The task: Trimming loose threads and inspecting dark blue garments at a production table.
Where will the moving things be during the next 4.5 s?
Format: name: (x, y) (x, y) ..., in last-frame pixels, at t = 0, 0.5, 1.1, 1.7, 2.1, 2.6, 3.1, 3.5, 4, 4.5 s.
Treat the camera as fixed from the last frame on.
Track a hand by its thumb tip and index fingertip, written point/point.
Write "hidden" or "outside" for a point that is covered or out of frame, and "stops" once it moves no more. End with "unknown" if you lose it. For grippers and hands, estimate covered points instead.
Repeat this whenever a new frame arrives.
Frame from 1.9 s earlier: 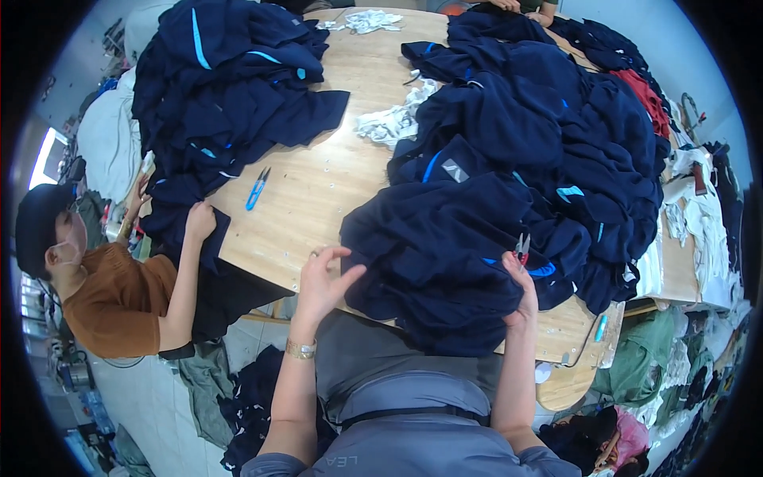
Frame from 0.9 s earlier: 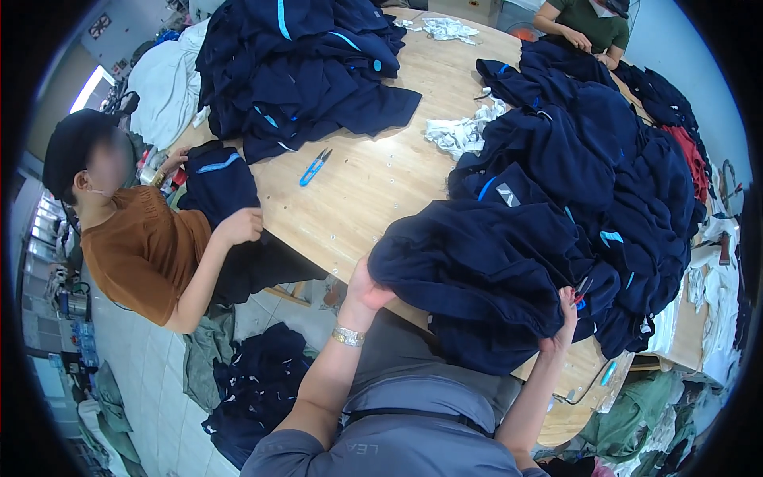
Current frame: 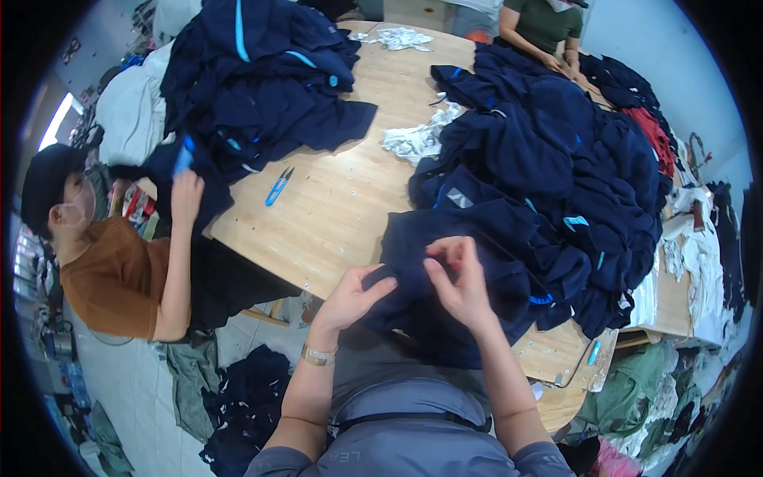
red-handled thread snips: (448, 262) (450, 272) (446, 236) (413, 228) (388, 239) (385, 234) (394, 225) (558, 227) (491, 292) (460, 317)
navy shorts with blue stripes: (451, 277) (460, 270) (457, 274) (456, 277) (457, 282) (451, 280) (446, 283) (445, 281) (451, 285) (428, 273)
left hand: (392, 283)/(401, 278) (414, 308)/(417, 282) (403, 271)/(396, 257) (362, 242)/(358, 241) (360, 242)/(356, 241) (361, 242)/(358, 240) (357, 243)/(354, 241) (348, 259)/(358, 263) (392, 308)/(395, 280) (295, 260)/(294, 249)
right hand: (427, 260)/(443, 252) (420, 266)/(447, 266) (410, 263)/(435, 258) (399, 231)/(415, 235) (384, 250)/(405, 235) (386, 245)/(404, 228) (393, 243)/(411, 226) (535, 230)/(547, 239) (472, 304)/(494, 292) (449, 345)/(468, 320)

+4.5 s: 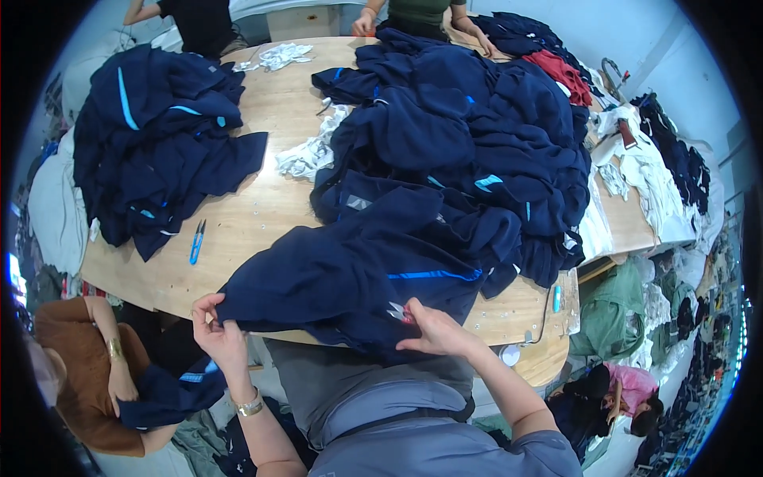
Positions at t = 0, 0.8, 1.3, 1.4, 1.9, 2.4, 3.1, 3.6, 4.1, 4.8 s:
red-handled thread snips: (402, 314) outside (503, 259) (502, 263) (411, 286) (382, 301) (335, 296) (334, 300) (403, 264) (436, 209)
navy shorts with blue stripes: (358, 280) (254, 127) (339, 249) (342, 252) (311, 259) (322, 248) (332, 246) (336, 249) (331, 265) (325, 260)
left hand: (227, 309)/(221, 300) (46, 236)/(32, 218) (327, 369)/(305, 353) (301, 360)/(284, 354) (270, 330)/(257, 332) (266, 296)/(247, 306) (264, 289)/(284, 283) (273, 297)/(289, 286) (258, 330)/(260, 337) (222, 316)/(213, 317)
right hand: (401, 343)/(411, 314) outside (480, 271)/(494, 259) (485, 276)/(495, 263) (389, 292)/(406, 289) (370, 310)/(381, 307) (325, 309)/(349, 305) (329, 312)/(350, 307) (393, 270)/(405, 281) (417, 218)/(432, 219)

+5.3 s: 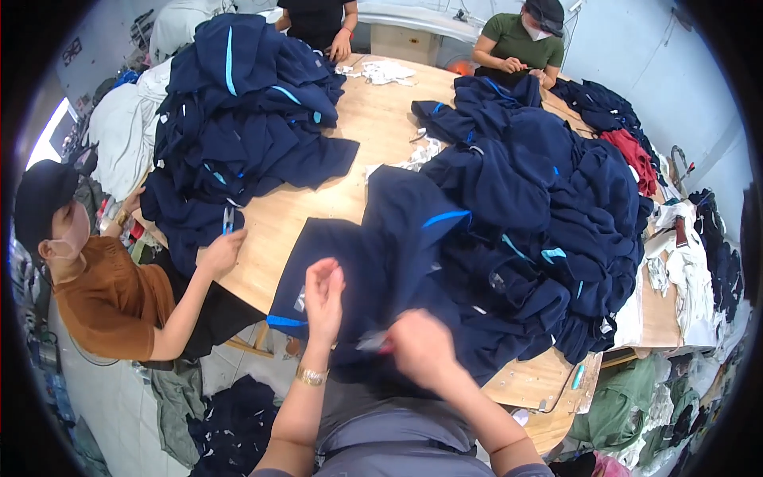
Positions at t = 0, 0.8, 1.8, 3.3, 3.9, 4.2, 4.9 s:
red-handled thread snips: (379, 343) (461, 337) (474, 314) (539, 320) (512, 318) (514, 331) (493, 296)
navy shorts with blue stripes: (376, 274) (353, 304) (354, 308) (363, 234) (233, 69) stops
navy shorts with white stripes: (507, 292) (507, 292) (507, 292) (507, 292) (507, 292) (507, 292) (481, 291)
left hand: (339, 272)/(332, 261) (273, 274)/(262, 271) (349, 355)/(339, 345) (342, 196)/(341, 194) (334, 62)/(320, 53) (404, 336)/(412, 310) (400, 364)/(402, 348)
right hand: (398, 338)/(398, 333) (440, 342)/(449, 345) (449, 325)/(465, 325) (506, 329)/(520, 327) (483, 326)/(498, 329) (491, 326)/(502, 337) (488, 303)/(497, 306)

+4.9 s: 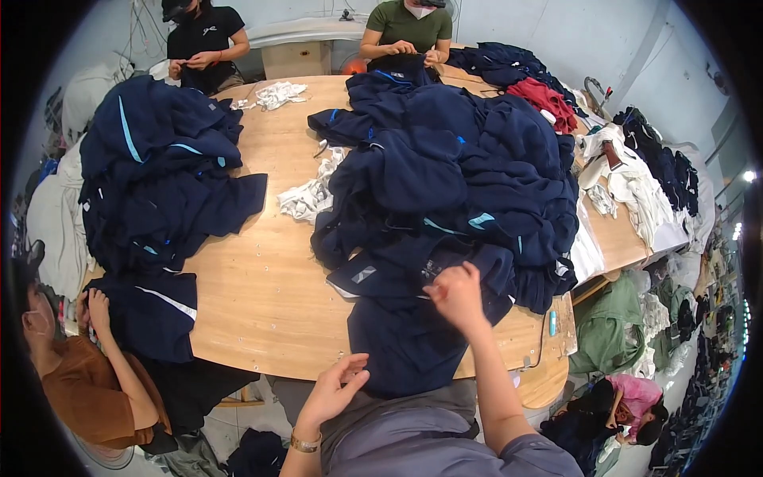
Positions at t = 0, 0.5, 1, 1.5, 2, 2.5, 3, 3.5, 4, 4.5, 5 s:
red-handled thread snips: (433, 280) (415, 376) (463, 308) (472, 247) (433, 309) (351, 315) (364, 322) (359, 341) (349, 354) (369, 329) (388, 319)
navy shorts with white stripes: (417, 280) (413, 313) (404, 327) (300, 266) (301, 320) (298, 326) (299, 327) (300, 325) (302, 326) (304, 326) (291, 318)
left hand: (366, 374)/(364, 358) (381, 349)/(345, 312) (344, 341)/(332, 331) (253, 372)/(216, 355) (306, 367)/(298, 368) (321, 348)/(332, 350) (309, 342)/(299, 346) (306, 335)/(313, 342) (315, 344)/(320, 346) (314, 349)/(318, 357) (243, 343)/(232, 339)
right hand: (430, 288)/(440, 288) (393, 358)/(413, 363) (437, 319)/(462, 322) (415, 242)/(448, 259) (403, 313)/(417, 323) (337, 326)/(350, 320) (346, 335)/(362, 328) (345, 348)/(359, 344) (345, 363)/(370, 355) (360, 341)/(380, 337) (369, 333)/(385, 328)

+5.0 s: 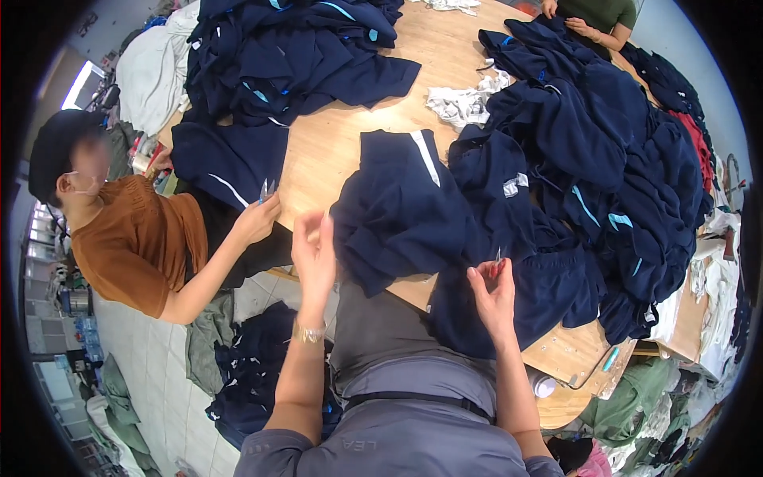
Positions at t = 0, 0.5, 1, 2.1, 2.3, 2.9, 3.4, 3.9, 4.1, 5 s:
red-handled thread snips: (496, 265) (477, 262) (493, 251) (458, 265) (477, 252) (493, 241) (465, 209) (634, 37) (671, 146) (546, 241)
navy shorts with white stripes: (399, 215) (404, 203) (409, 206) (410, 208) (406, 208) (402, 217) (392, 188) (411, 82) (414, 88) (412, 211)
left hand: (334, 219)/(322, 210) (391, 236)/(399, 241) (431, 260)/(450, 261) (423, 250)/(437, 242) (419, 249)/(439, 242) (408, 273)/(407, 296) (312, 221)/(386, 172) (214, 7)/outside (197, 163)/(210, 112) (458, 280)/(448, 269)
right hand: (471, 269)/(488, 272) (450, 264)/(464, 265) (453, 254)/(475, 254) (451, 272)/(471, 277) (468, 263)/(481, 269) (472, 248)/(487, 255) (416, 217)/(449, 202) (587, 27)/(621, 38) (592, 116)/(651, 117) (520, 237)/(530, 240)

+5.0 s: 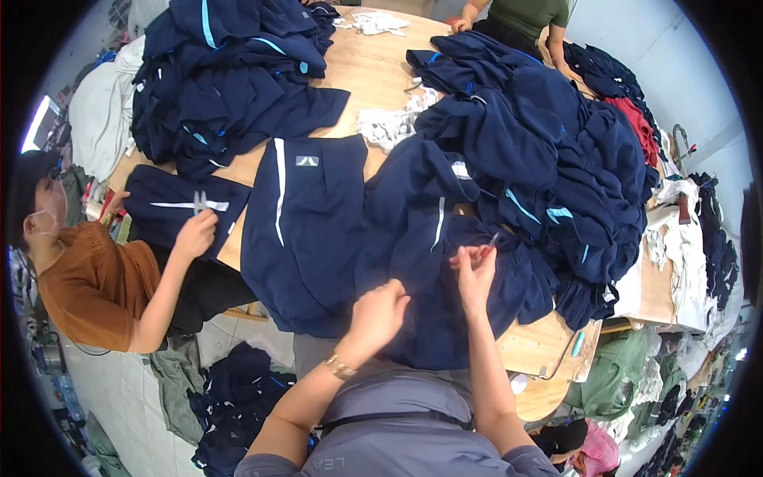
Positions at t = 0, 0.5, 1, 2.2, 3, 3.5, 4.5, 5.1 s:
red-handled thread snips: (489, 247) (454, 230) (438, 133) (396, 282) (412, 284) (412, 277) (396, 284) (443, 254)
navy shorts with white stripes: (352, 238) (321, 235) (317, 231) (325, 230) (318, 233) (330, 229) (323, 230) (324, 229)
left hand: (406, 299)/(395, 290) (281, 276)/(276, 277) (350, 248)/(352, 248) (347, 264)/(355, 262) (334, 302)/(340, 301) (344, 266)/(355, 274) (344, 271)/(357, 282) (349, 280)/(359, 289)
right hand: (462, 247)/(472, 249) (427, 233)/(444, 234) (404, 148)/(423, 143) (388, 293)/(408, 292) (391, 289)/(397, 293) (398, 290)/(413, 290) (385, 295)/(410, 293) (423, 252)/(436, 260)

